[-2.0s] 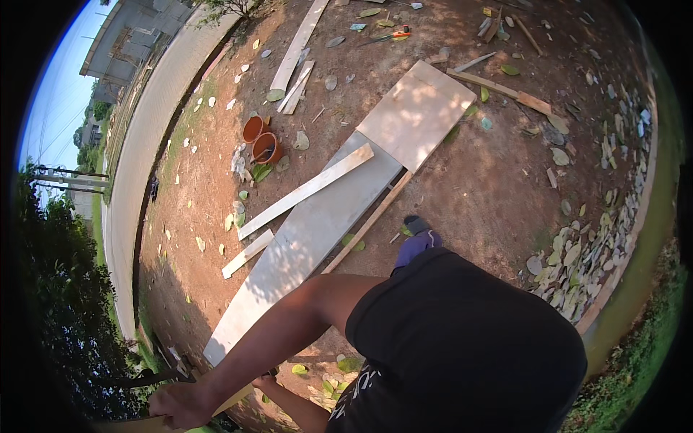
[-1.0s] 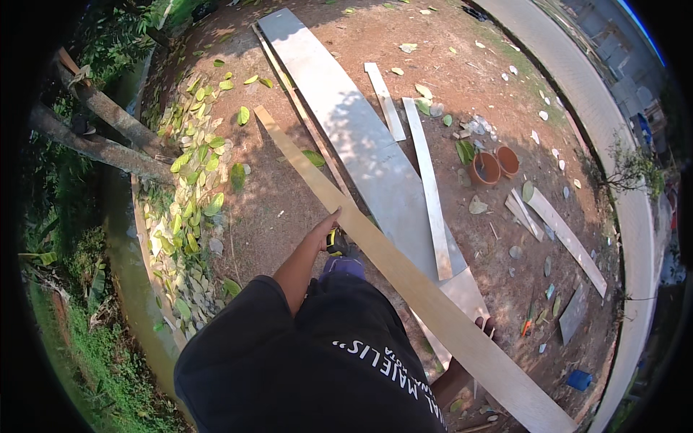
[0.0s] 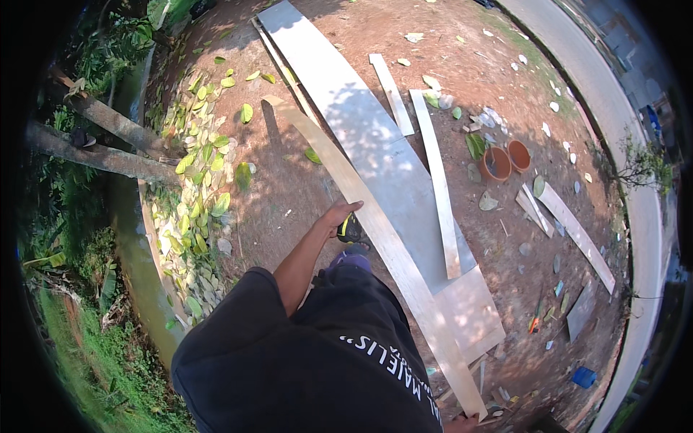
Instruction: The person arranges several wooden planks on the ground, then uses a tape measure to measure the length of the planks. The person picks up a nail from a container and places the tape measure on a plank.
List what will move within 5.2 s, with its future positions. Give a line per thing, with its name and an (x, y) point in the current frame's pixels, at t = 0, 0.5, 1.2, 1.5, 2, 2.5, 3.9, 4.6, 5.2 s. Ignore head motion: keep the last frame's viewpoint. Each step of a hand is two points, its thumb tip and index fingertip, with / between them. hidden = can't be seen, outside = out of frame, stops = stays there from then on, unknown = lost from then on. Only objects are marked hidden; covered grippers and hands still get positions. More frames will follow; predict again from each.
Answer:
narrow tan plywood strip: (374, 222) (370, 209) (358, 218) (347, 222) (394, 249) (394, 258) (375, 237) (363, 217) (368, 222)
black and yellow tape measure: (349, 228) (345, 215) (322, 257) (311, 286) (291, 337) hidden (387, 352) (359, 288) (347, 254)
left hand: (362, 202)/(365, 209) (358, 192)/(359, 198) (349, 244)/(338, 253) (343, 281)/(326, 283) (322, 331)/(315, 337) (316, 375)/(317, 375) (390, 376)/(389, 365) (384, 298)/(378, 294) (363, 226)/(362, 227)
right hand: (483, 409)/(483, 405) (470, 403)/(467, 399) (452, 384)/(449, 377) (441, 384)/(439, 377) (444, 360)/(441, 358) (429, 343)/(427, 341) (437, 337)/(436, 333) (436, 340)/(437, 339) (439, 326)/(441, 328)

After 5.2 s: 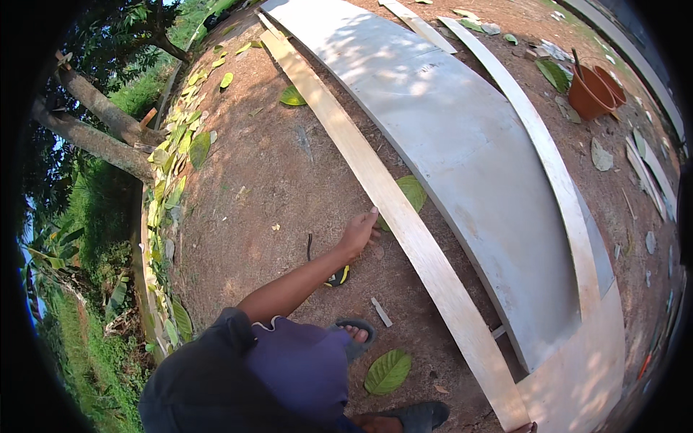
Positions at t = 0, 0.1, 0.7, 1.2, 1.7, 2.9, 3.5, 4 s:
narrow tan plywood strip: (390, 201) (387, 198) (388, 186) (397, 181) (397, 189) (430, 258) (445, 268) (448, 266)
left hand: (378, 211)/(378, 219) (378, 201)/(386, 210) (380, 181)/(383, 176) (382, 171)/(383, 172) (378, 172)/(381, 168) (360, 159)/(360, 159) (374, 165)/(368, 169) (380, 168)/(371, 167)
right hand: (535, 421)/(537, 422) (529, 424)/(531, 426) (512, 421)/(516, 422) (504, 425)/(508, 427) (515, 427)/(519, 428) (484, 391)/(514, 388) (491, 390)/(508, 388) (498, 387)/(510, 383)

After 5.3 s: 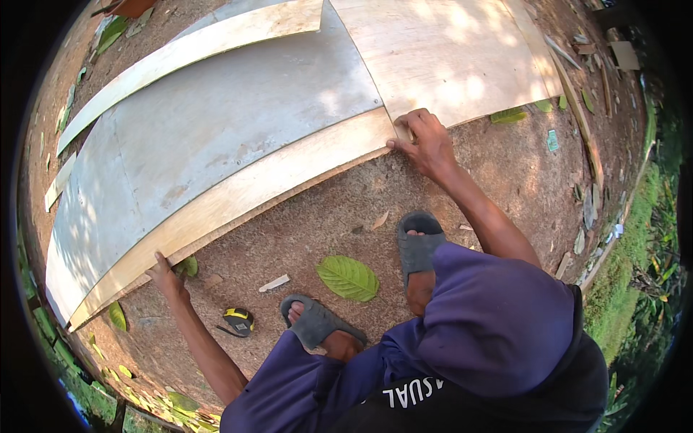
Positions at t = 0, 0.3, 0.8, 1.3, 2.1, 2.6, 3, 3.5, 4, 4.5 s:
narrow tan plywood strip: (220, 206) (213, 203) (208, 207) (173, 231) (139, 272) (139, 283) (136, 295) (136, 301) (145, 275) (163, 246)
left hand: (155, 251)/(148, 269) (157, 248)/(149, 264) (158, 249)/(162, 260) (161, 244)/(158, 262) (218, 224)/(173, 244) (220, 217)/(174, 243) (217, 215)/(172, 241) (218, 217)/(173, 240) (251, 230)/(221, 214) (248, 243)/(218, 227)
right hand: (392, 142)/(402, 124) (391, 138)/(401, 117) (394, 140)/(409, 121) (401, 130)/(413, 119) (410, 124)/(421, 114) (412, 122)/(423, 111) (395, 145)/(391, 121) (388, 163)/(383, 128) (371, 98)/(379, 87) (306, 19)/(308, 26)

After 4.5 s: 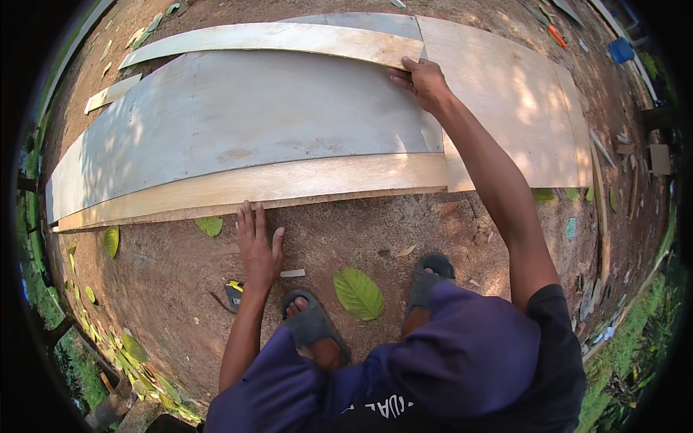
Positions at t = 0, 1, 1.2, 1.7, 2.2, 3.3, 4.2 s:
narrow tan plywood strip: (247, 185) (247, 185) (247, 185) (165, 216) (157, 230) (225, 253) (247, 260)
wider pale plywood strip: (265, 36) (293, 116) (256, 71) (193, 86) (193, 86) (265, 63) (265, 115)
left hand: (280, 230)/(260, 204) (292, 152)/(302, 149) (307, 164)/(307, 154) (286, 216)/(287, 212) (207, 205)/(219, 205) (207, 254)/(210, 254) (227, 171)/(235, 172)
right hand: (405, 60)/(401, 65) (450, 235)/(446, 220) (498, 181)/(500, 171) (443, 180)/(455, 166) (471, 187)/(462, 185) (452, 127)/(469, 120) (490, 190)/(487, 178)

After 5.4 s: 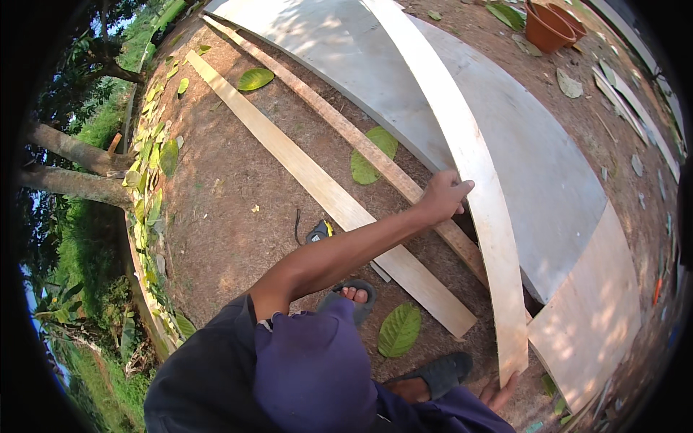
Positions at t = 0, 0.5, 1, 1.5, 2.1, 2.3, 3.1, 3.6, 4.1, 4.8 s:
wider pale plywood strip: (468, 152) (384, 175) (424, 206) (422, 202) (425, 199) (425, 199) (426, 198) (427, 197) (428, 195) (400, 160)
left hand: (474, 182)/(467, 193) (367, 175)/(367, 185) (371, 168)/(367, 176) (371, 164)/(363, 174) (374, 162)/(366, 172) (373, 162)/(366, 173) (382, 163)/(374, 173) (384, 163)/(376, 174) (385, 170)/(379, 184) (400, 176)/(388, 192)
right hand: (512, 380)/(516, 371) (516, 335)/(518, 323) (500, 334)/(492, 329) (509, 323)/(497, 324) (511, 322)/(497, 328) (510, 322)/(496, 327) (513, 323)/(498, 330) (511, 321)/(498, 329) (515, 324)/(500, 330) (521, 328)/(509, 328)

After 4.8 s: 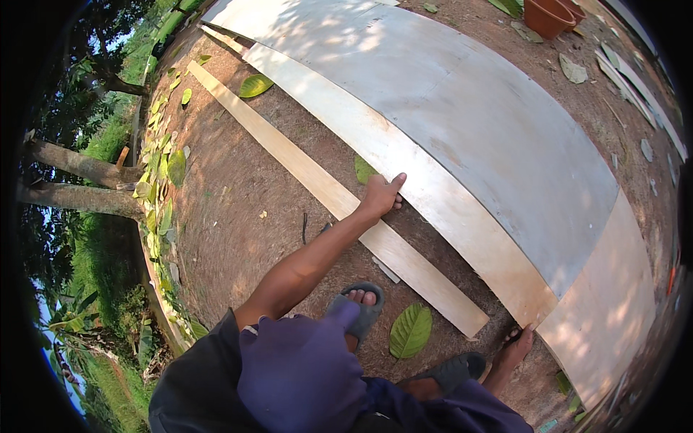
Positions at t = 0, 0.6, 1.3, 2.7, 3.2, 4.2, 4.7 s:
wider pale plywood strip: (403, 158) (406, 165) (422, 179) (412, 167) (407, 170) (436, 198) (434, 195)
left hand: (405, 174)/(395, 191) (397, 179)/(397, 192) (363, 164)/(378, 174) (382, 157)/(385, 158) (376, 153)/(378, 165) (374, 152)/(371, 167) (375, 154)/(374, 170)
right hand: (534, 325)/(522, 325) (537, 326)/(527, 324) (530, 339)/(540, 329) (544, 345)/(546, 339) (523, 336)/(520, 333) (521, 326)/(517, 325) (520, 326)/(518, 323)

